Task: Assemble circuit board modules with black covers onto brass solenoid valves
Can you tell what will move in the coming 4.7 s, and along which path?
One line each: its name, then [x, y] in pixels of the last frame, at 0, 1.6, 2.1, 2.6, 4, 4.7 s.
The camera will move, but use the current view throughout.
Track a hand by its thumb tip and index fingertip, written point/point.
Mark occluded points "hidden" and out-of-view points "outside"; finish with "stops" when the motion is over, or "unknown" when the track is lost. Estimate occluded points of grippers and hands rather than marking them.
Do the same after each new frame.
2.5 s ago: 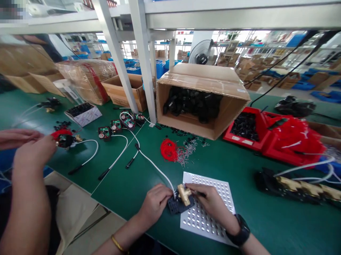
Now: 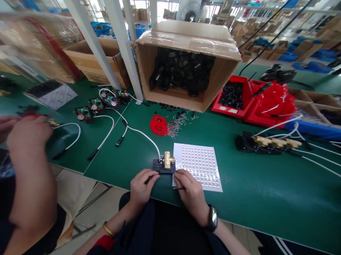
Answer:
black valve module with brass fitting and white cable: [165, 164] hidden hidden hidden [303, 155] [303, 155]
black valve module with brass fitting and white cable: [83, 113] [83, 113] [76, 111] [125, 147] [171, 188] [166, 172]
black tweezers: [180, 188] hidden hidden hidden [203, 178] [202, 176]
left hand: [157, 174]/[159, 176] [114, 134]/[111, 132] [87, 109]/[80, 113] [123, 160]/[123, 136] [172, 205]/[181, 171] [169, 190]/[170, 162]

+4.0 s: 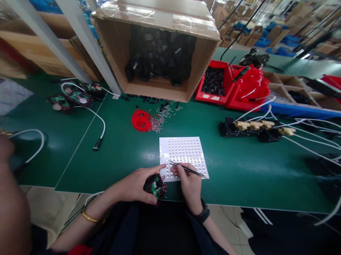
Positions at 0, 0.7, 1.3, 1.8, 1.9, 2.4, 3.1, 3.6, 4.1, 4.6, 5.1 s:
black valve module with brass fitting and white cable: [156, 187] [150, 172] [152, 157] [152, 155] [152, 155] [152, 155] [152, 154] [150, 151] [148, 149] [150, 149] [163, 155]
black plastic cover: hidden hidden hidden hidden hidden hidden hidden hidden [195, 143] [189, 147] [175, 153]
black tweezers: [189, 170] [188, 169] [177, 157] [177, 154] [177, 155] [177, 156] [177, 154] [185, 141] [192, 130] [192, 142] [179, 146]
left hand: [158, 205]/[167, 167] [154, 191]/[154, 160] [156, 171]/[148, 151] [157, 167]/[144, 144] [157, 167]/[145, 144] [157, 167]/[146, 144] [154, 164]/[146, 149] unknown
right hand: [178, 165]/[178, 165] [177, 166]/[179, 166] [171, 156]/[172, 156] [168, 154]/[170, 154] [167, 154]/[170, 154] [165, 155]/[167, 155] [163, 154]/[165, 154] [174, 79]/[171, 77] [188, 131]/[192, 138] [185, 153]/[191, 138] [174, 151]/[170, 141]

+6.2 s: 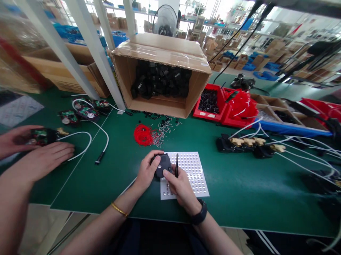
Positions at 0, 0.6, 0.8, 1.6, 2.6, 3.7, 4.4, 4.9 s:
black plastic cover: [164, 166] [166, 174] stops
black tweezers: [177, 166] hidden hidden [183, 147] [180, 158] [186, 134] [178, 183] [172, 181]
left hand: [160, 157]/[163, 153] [130, 133]/[132, 132] [159, 130]/[161, 132] [156, 122]/[157, 120] [157, 162]/[158, 162] [155, 122]/[153, 123] [155, 186]/[158, 185] [158, 177]/[156, 180]
right hand: [163, 172]/[163, 166] [179, 182]/[169, 175] [187, 153]/[182, 155] [180, 155]/[177, 156] [177, 163]/[173, 162] [180, 140]/[179, 140] [179, 181]/[174, 181] [179, 182]/[173, 183]

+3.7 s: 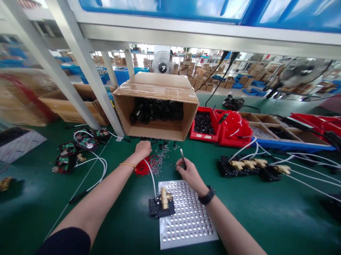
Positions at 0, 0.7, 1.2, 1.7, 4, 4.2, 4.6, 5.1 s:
black valve module with brass fitting and white cable: [162, 204] [162, 204] [162, 203] [162, 204] [208, 169] stops
black valve module with brass fitting and white cable: [65, 164] [65, 164] [65, 164] [65, 164] [152, 201] [147, 199] outside outside
black plastic cover: [164, 212] [164, 212] [163, 211] [164, 212] [206, 174] stops
black tweezers: [183, 160] [179, 222] [171, 221] [176, 219] [172, 201] [175, 203] [192, 225] [193, 230]
left hand: [153, 148]/[151, 149] [152, 229]/[156, 228] [156, 215]/[154, 219] [138, 169]/[143, 168] [159, 219]/[148, 182] [152, 216]/[144, 189] outside/[168, 237] outside/[166, 225]
right hand: [178, 167]/[177, 167] [180, 220]/[174, 220] [180, 221]/[173, 223] [176, 229]/[179, 195] [160, 205]/[158, 206] [175, 203]/[169, 204] [190, 217]/[183, 225] [180, 225]/[179, 228]

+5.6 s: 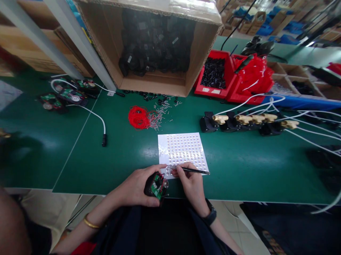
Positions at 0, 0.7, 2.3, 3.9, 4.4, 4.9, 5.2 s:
black valve module with brass fitting and white cable: [157, 186] [154, 152] [154, 148] hidden [156, 152] [168, 157] [165, 153]
black plastic cover: hidden hidden hidden [198, 125] [209, 141] [178, 155] [171, 152]
black tweezers: [191, 170] [181, 150] [181, 146] [211, 130] [202, 136] [191, 144] [182, 151]
left hand: [160, 206]/[165, 169] [159, 162]/[149, 142] [157, 158]/[148, 142] unknown
right hand: [178, 167]/[178, 169] [176, 148]/[178, 150] [168, 144]/[170, 144] [204, 131]/[203, 126] [206, 142]/[209, 133] [178, 156]/[174, 143] [169, 158]/[170, 144]

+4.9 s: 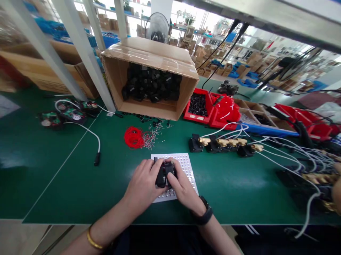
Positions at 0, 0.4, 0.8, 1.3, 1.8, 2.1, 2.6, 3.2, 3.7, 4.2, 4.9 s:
black valve module with brass fitting and white cable: [160, 175] [158, 171] [157, 168] stops
black plastic cover: [170, 172] [164, 170] [159, 170] [160, 168] [179, 162] [180, 164] [180, 164] [180, 164] [180, 164] [180, 164] [179, 167]
black tweezers: [181, 163] [173, 169] [172, 169] [173, 171] [184, 159] [206, 172] [187, 181] [183, 180] [183, 175] [182, 172] [191, 159]
left hand: [164, 183]/[164, 162] [160, 180]/[159, 161] [154, 160]/[157, 152] [162, 180]/[156, 158] [163, 179]/[158, 159] [162, 180]/[156, 159] [165, 178]/[156, 159] stops
right hand: [170, 173]/[167, 161] [162, 175]/[162, 162] [158, 177]/[158, 170] [158, 181]/[166, 158] [174, 175]/[177, 155] [197, 168]/[187, 169] [172, 177]/[174, 176] [168, 175]/[168, 176] [168, 172]/[167, 174] [169, 170]/[170, 171] [186, 162]/[190, 157]

